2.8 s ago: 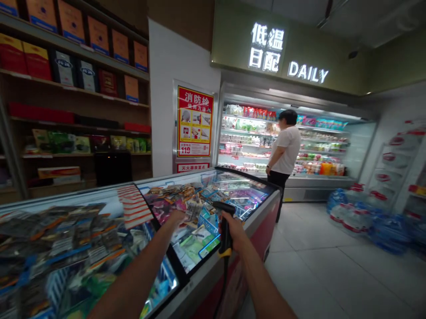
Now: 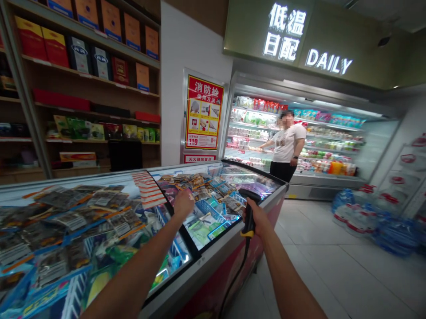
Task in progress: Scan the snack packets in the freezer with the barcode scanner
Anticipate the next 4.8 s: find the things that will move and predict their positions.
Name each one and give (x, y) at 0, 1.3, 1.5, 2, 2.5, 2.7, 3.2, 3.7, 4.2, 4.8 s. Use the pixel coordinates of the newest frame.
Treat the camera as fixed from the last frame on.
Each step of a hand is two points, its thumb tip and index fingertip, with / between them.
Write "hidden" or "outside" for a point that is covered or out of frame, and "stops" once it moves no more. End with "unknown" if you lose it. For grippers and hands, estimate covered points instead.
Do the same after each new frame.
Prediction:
black and yellow barcode scanner: (250, 212) (225, 217) (216, 218) (212, 220) (217, 216) (221, 213) (244, 210) (261, 215) (256, 215) (232, 221)
small clear snack packet: hidden (203, 197) (197, 201) (179, 199) (159, 196) (140, 196) hidden hidden hidden hidden
orange-edged snack packet: hidden hidden hidden hidden hidden hidden hidden hidden (227, 194) (202, 186)
right hand: (247, 198)/(245, 205) (224, 199)/(220, 206) (216, 199)/(211, 208) (211, 200)/(206, 210) (216, 197)/(212, 206) (219, 196)/(216, 203) (242, 196)/(240, 203) (259, 200)/(257, 207) (255, 200)/(252, 207) (229, 203)/(225, 210)

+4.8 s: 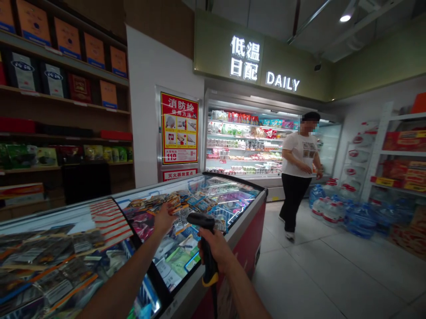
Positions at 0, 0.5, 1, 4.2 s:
black and yellow barcode scanner: (206, 246) (207, 247) (211, 246) (200, 220)
orange-edged snack packet: (176, 208) (177, 208) (185, 220) hidden
left hand: (178, 216)/(174, 206) (177, 217)/(175, 207) (180, 216)/(181, 216) (176, 218)/(176, 216)
right hand: (201, 226)/(199, 234) (202, 228)/(201, 236) (206, 228)/(205, 236) (198, 205)/(197, 213)

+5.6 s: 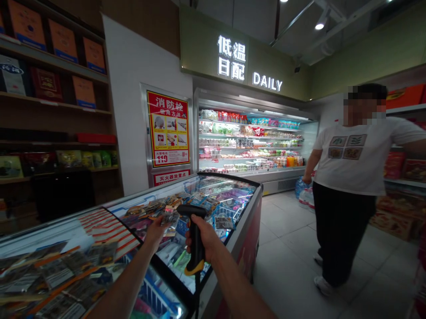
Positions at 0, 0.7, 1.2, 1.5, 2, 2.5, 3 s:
black and yellow barcode scanner: (194, 237) (197, 236) (206, 231) (197, 230) (197, 227) (230, 220) (246, 223)
small clear snack packet: (170, 218) (172, 218) (144, 224) (112, 230) (103, 251) hidden hidden
left hand: (171, 222)/(171, 217) (172, 219)/(173, 215) (141, 222)/(139, 218) (110, 232)/(107, 222) (102, 239)/(103, 233) (193, 213)/(190, 209) (224, 220)/(223, 215)
right hand: (194, 215)/(188, 226) (195, 216)/(191, 227) (200, 215)/(200, 223) (191, 216)/(193, 223) (192, 213)/(193, 220) (224, 208)/(225, 214) (241, 209)/(241, 216)

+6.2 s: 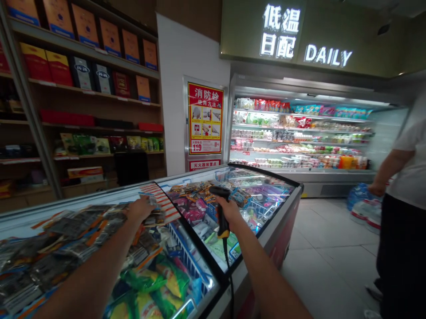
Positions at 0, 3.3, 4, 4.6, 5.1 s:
black and yellow barcode scanner: (222, 211) (235, 216) (267, 217) (259, 221) (251, 223)
right hand: (217, 196)/(218, 204) (233, 200)/(232, 207) (264, 202)/(262, 209) (257, 204)/(254, 211) (251, 202)/(245, 210)

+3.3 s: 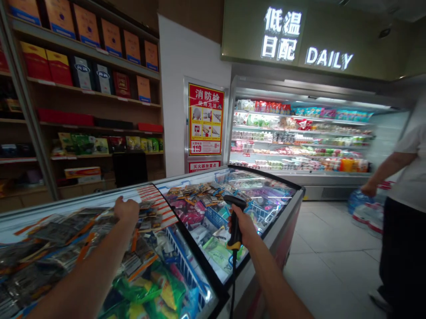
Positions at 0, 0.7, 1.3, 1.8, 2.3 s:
black and yellow barcode scanner: (235, 222) (269, 223) (261, 227) (253, 230) (252, 231)
right hand: (233, 205)/(232, 212) (266, 207)/(264, 213) (259, 209)/(255, 217) (253, 207)/(246, 216) (251, 208)/(245, 216)

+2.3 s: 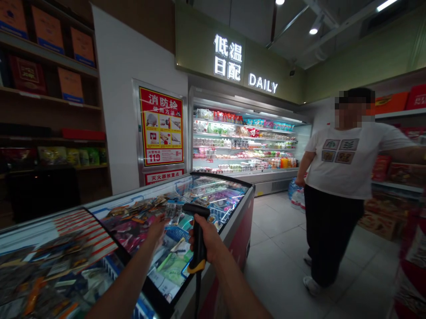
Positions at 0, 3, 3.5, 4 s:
black and yellow barcode scanner: (198, 237) (176, 241) (175, 249) (179, 241)
small clear snack packet: (172, 214) (158, 220) (157, 222) (115, 234)
left hand: (170, 219)/(168, 214) (154, 223)/(149, 216) (153, 219)/(152, 216) (111, 225)/(111, 225)
right hand: (197, 214)/(191, 224) (176, 221)/(170, 233) (174, 223)/(169, 236) (175, 221)/(174, 231)

